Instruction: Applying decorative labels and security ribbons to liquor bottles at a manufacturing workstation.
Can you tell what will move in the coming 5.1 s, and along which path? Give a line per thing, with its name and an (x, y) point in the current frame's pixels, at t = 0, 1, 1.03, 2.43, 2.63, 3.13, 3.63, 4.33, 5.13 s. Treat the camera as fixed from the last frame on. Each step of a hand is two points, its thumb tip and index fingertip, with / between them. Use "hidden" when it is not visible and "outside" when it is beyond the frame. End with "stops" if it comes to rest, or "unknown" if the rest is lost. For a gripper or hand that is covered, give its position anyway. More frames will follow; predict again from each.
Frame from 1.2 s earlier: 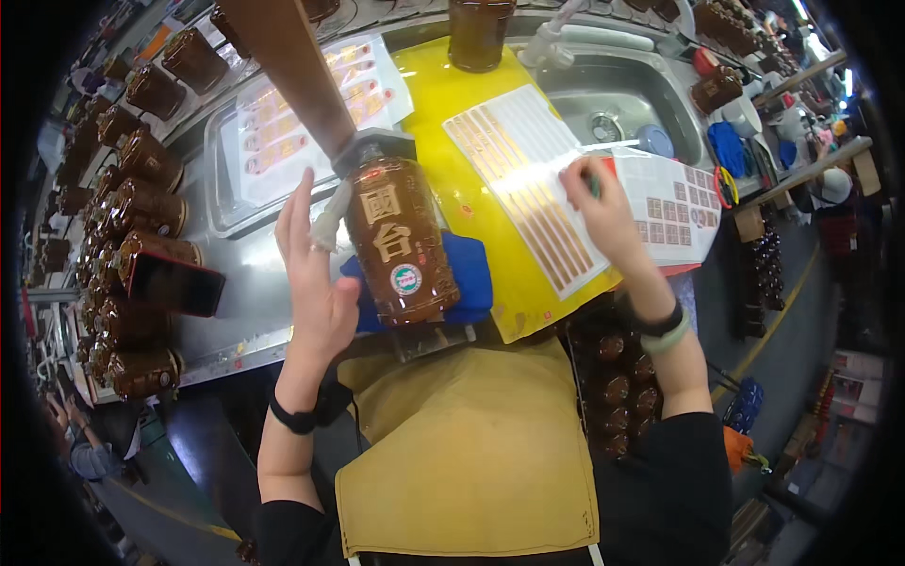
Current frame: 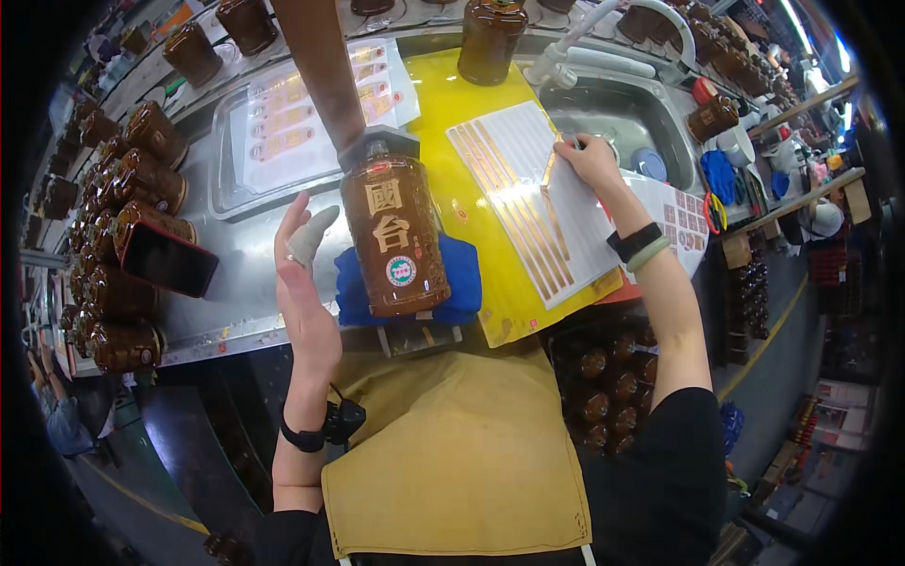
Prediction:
thin gold decal strip: (546, 191) (459, 287) (458, 292) (421, 308) stops
black squeegee with green edge: (578, 144) (529, 288) (528, 287) (495, 297) (495, 296) (496, 296) (494, 296) (494, 295) (463, 328)
left hand: (274, 268)/(303, 200) (438, 296)/(443, 248) (433, 301)/(438, 254) (384, 311)/(364, 277) stops
right hand: (554, 147)/(567, 150) (478, 294)/(481, 281) (476, 298)/(481, 285) (451, 299)/(466, 293) (450, 299)/(465, 293) (450, 299)/(465, 293) (449, 298)/(466, 293) (449, 303)/(464, 290) (465, 305)/(467, 291)

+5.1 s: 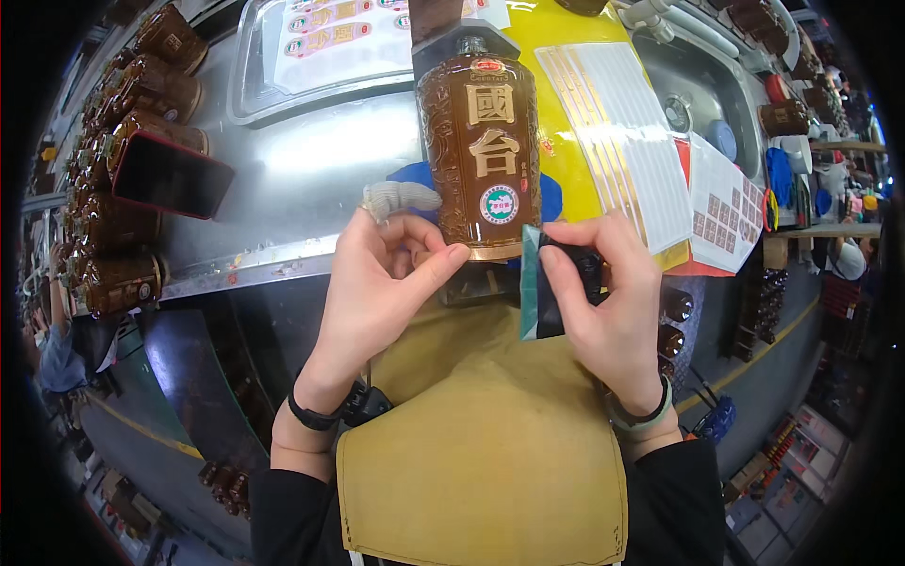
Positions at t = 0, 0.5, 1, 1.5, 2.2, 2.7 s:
thin gold decal strip: (496, 252) (499, 249) (497, 250) (493, 251) (492, 251) (473, 250)
black squeegee with green edge: (549, 283) (576, 269) (567, 274) (558, 281) (545, 286) (506, 291)
left hand: (457, 250)/(426, 206) (442, 248)/(417, 218) (442, 243)/(421, 211) (453, 276)/(420, 184) (474, 245)/(440, 165) (468, 261)/(436, 181)
right hand: (554, 255)/(561, 239) (582, 239)/(586, 221) (574, 243)/(577, 224) (565, 253)/(569, 231) (552, 256)/(555, 238) (513, 255)/(510, 236)

